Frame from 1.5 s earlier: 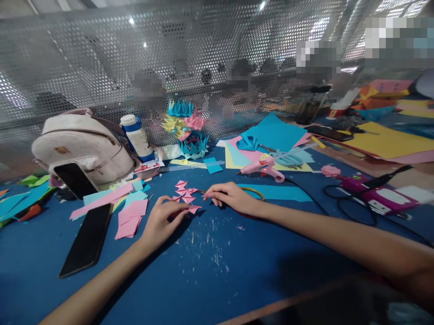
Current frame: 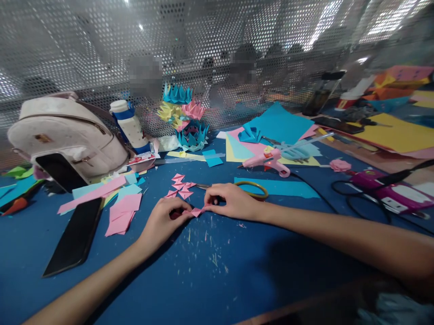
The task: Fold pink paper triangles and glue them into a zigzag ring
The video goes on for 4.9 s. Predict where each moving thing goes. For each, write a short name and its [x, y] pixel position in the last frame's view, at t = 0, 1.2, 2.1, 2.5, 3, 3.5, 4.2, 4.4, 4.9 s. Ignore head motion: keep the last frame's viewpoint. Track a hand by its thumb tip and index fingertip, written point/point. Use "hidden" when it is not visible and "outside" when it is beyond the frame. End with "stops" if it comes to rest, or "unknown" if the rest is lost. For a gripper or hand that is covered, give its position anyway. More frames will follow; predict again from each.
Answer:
pink paper zigzag chain: [195, 212] [198, 213] [197, 214] [196, 215] [195, 217] [195, 218] [199, 229] [200, 229] [196, 224]
folded pink paper triangle: [205, 209] [205, 211] [202, 213] [206, 214] [205, 215] [203, 217] [208, 230] [209, 230] [207, 227]
left hand: [195, 211]/[193, 214] [197, 209]/[194, 213] [196, 210]/[195, 213] [195, 211]/[196, 214] [196, 212]/[195, 214] [195, 213]/[194, 216] [197, 221]/[196, 224] [197, 222]/[199, 228] [196, 232]/[200, 230]
right hand: [205, 209]/[207, 208] [204, 208]/[205, 207] [201, 214]/[204, 209] [206, 208]/[204, 211] [205, 211]/[204, 214] [206, 214]/[203, 216] [207, 224]/[206, 227] [207, 225]/[207, 227] [223, 197]/[221, 193]

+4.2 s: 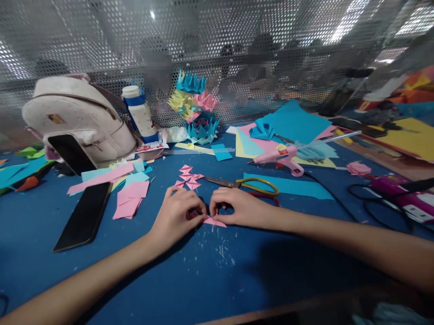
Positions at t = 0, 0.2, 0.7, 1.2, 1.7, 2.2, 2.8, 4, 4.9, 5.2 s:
scissors with red and yellow handles: [243, 187] [243, 187] [240, 185] [242, 190] [225, 193] [205, 192] [204, 195] [195, 198] [201, 192] [202, 193]
left hand: [206, 213]/[204, 215] [206, 213]/[207, 220] [205, 222]/[209, 222] [203, 227]/[208, 224] [203, 233]/[206, 227] [204, 235]/[205, 228] [204, 232]/[208, 225] [206, 230]/[210, 223] [199, 221]/[210, 218] [206, 231]/[205, 228]
right hand: [215, 217]/[215, 219] [215, 218]/[216, 219] [234, 191]/[231, 187] [250, 196]/[260, 194] [232, 202]/[238, 195] [213, 201]/[220, 189] [216, 196]/[216, 200] [210, 194]/[215, 201] [208, 204]/[214, 193] [208, 204]/[214, 194]

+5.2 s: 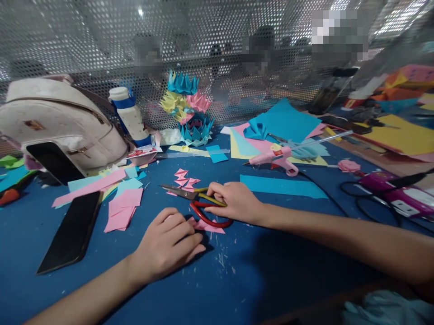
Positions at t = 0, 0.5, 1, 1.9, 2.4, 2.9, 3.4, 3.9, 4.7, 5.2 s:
pink paper zigzag chain: [200, 225] [207, 227] [208, 228] [198, 225] [201, 227] [200, 222] [196, 216] [195, 213] [193, 213] [195, 210]
folded pink paper triangle: [215, 228] [215, 227] [215, 229] [213, 227] [211, 228] [205, 223] [206, 214] [202, 211] [202, 209] [202, 207]
left hand: [204, 241]/[203, 237] [203, 237]/[209, 227] [203, 231]/[210, 226] [200, 228]/[201, 221] [196, 226]/[198, 225] [200, 222]/[201, 214] [199, 217]/[195, 220] [189, 209]/[189, 214] [189, 213]/[191, 217] [188, 212]/[193, 214]
right hand: [205, 210]/[211, 198] [204, 211]/[210, 201] [205, 212]/[210, 197] [211, 197]/[214, 190] [208, 239]/[209, 220] [209, 221]/[211, 218] [211, 225]/[208, 214] [210, 213]/[205, 209] [227, 223]/[223, 220] [292, 172]/[290, 163]

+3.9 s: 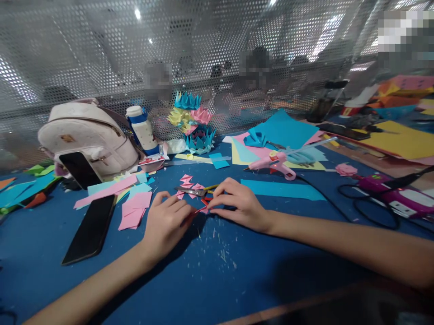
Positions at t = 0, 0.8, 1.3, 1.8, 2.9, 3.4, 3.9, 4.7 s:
scissors with red and yellow handles: [205, 193] [205, 193] [205, 193] [205, 193] [222, 182] stops
pink hot glue gun: [272, 162] [272, 162] [272, 162] [272, 162] [272, 162] [272, 162] [268, 155] [237, 187]
pink paper zigzag chain: [199, 211] [197, 212] [199, 209] [198, 218] [198, 220] [196, 215] [194, 211] [193, 208]
folded pink paper triangle: [205, 209] [205, 208] [205, 207] [208, 216] [207, 219] [204, 212] [202, 208] [199, 206]
left hand: [194, 208]/[193, 213] [194, 212]/[195, 216] [192, 210]/[198, 214] [196, 218]/[201, 217] [194, 220]/[199, 221] [191, 215]/[197, 219] [189, 211]/[194, 213] [187, 207]/[193, 209]
right hand: [212, 211]/[207, 207] [227, 218]/[224, 217] [288, 176]/[287, 168] [282, 170]/[294, 168] [228, 187]/[230, 183] [279, 180]/[298, 186] [265, 166]/[275, 170] [234, 201]/[234, 203]

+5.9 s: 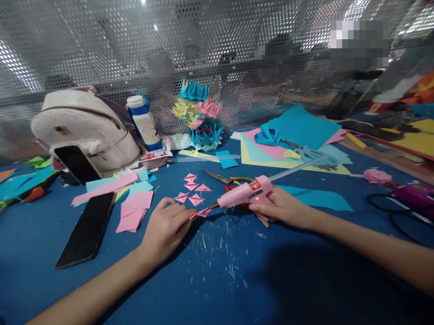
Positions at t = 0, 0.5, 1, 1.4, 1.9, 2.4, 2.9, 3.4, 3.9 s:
pink hot glue gun: [249, 192] [249, 192] [254, 195] [256, 188] [277, 174] [293, 163] [294, 166] stops
pink paper zigzag chain: [198, 215] [198, 215] [198, 214] [199, 214] [197, 215] [198, 215] [201, 221] [202, 224] [200, 220]
folded pink paper triangle: [204, 212] [204, 212] [205, 211] [206, 212] [206, 212] [205, 213] [210, 219] [210, 222] [207, 218]
folded pink paper triangle: [203, 188] [203, 188] [203, 188] [203, 188] [203, 188] [203, 188] [203, 188] [200, 188] [216, 193]
left hand: [191, 214]/[197, 216] [192, 213]/[196, 217] [192, 213]/[197, 215] [192, 214]/[196, 217] [192, 215]/[197, 218] [192, 216]/[197, 218] [194, 221]/[201, 220] [195, 224]/[200, 222] [196, 221]/[200, 223]
right hand: [246, 206]/[265, 223] [246, 205]/[266, 222] [252, 207]/[258, 210] [253, 201]/[261, 205] unknown

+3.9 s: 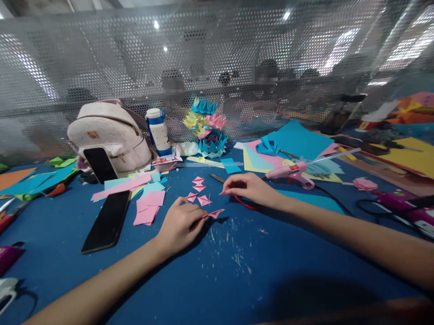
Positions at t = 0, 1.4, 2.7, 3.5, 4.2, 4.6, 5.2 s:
pink paper zigzag chain: [211, 215] [217, 216] [220, 225] [218, 224] [216, 221] stops
folded pink paper triangle: [217, 213] [220, 216] [224, 225] [221, 225] stops
folded pink paper triangle: [224, 193] [227, 215] [231, 225] stops
left hand: [207, 215]/[210, 218] [212, 213]/[211, 221] [221, 226]/[219, 224] [220, 224]/[218, 224] [219, 224]/[219, 228] [221, 234]/[226, 228] [222, 242]/[227, 229]
right hand: [224, 192]/[224, 194] [227, 215]/[230, 215] [228, 219]/[228, 221] [231, 225]/[230, 226] [226, 225]/[229, 227] [229, 228]/[231, 231] [232, 234]/[239, 236]

